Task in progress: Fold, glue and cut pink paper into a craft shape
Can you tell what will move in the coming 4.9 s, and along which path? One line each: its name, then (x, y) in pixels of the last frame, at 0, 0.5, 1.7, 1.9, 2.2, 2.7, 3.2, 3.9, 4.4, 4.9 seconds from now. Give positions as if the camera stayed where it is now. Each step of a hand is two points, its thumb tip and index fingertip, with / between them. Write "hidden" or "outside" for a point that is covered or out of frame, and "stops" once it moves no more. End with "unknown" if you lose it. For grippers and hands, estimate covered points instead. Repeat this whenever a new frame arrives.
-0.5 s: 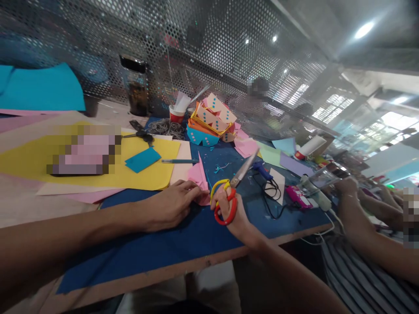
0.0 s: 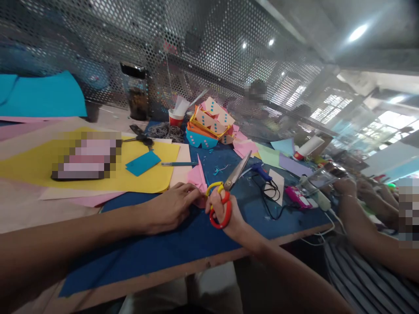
scissors with red and yellow handles: (227, 188) (236, 161) (232, 160) stops
folded pink paper craft: (198, 181) (199, 184) (198, 186) (199, 186) (206, 180) (220, 170) (213, 194) (211, 203) stops
left hand: (184, 209)/(201, 205) (195, 207)/(207, 202) (196, 207)/(207, 197) (195, 205)/(207, 197) (187, 200)/(206, 194) (190, 189)/(203, 186) (196, 208)/(212, 198) (198, 211)/(209, 205) (202, 213)/(207, 210) (201, 216)/(207, 218)
right hand: (212, 189)/(209, 211) (228, 169)/(238, 171) (203, 162)/(197, 163) (207, 164)/(203, 165) (222, 162)/(219, 163) (243, 189)/(244, 187) (222, 226)/(222, 217) (213, 223)/(212, 218) (213, 223)/(209, 221) (211, 224)/(207, 221)

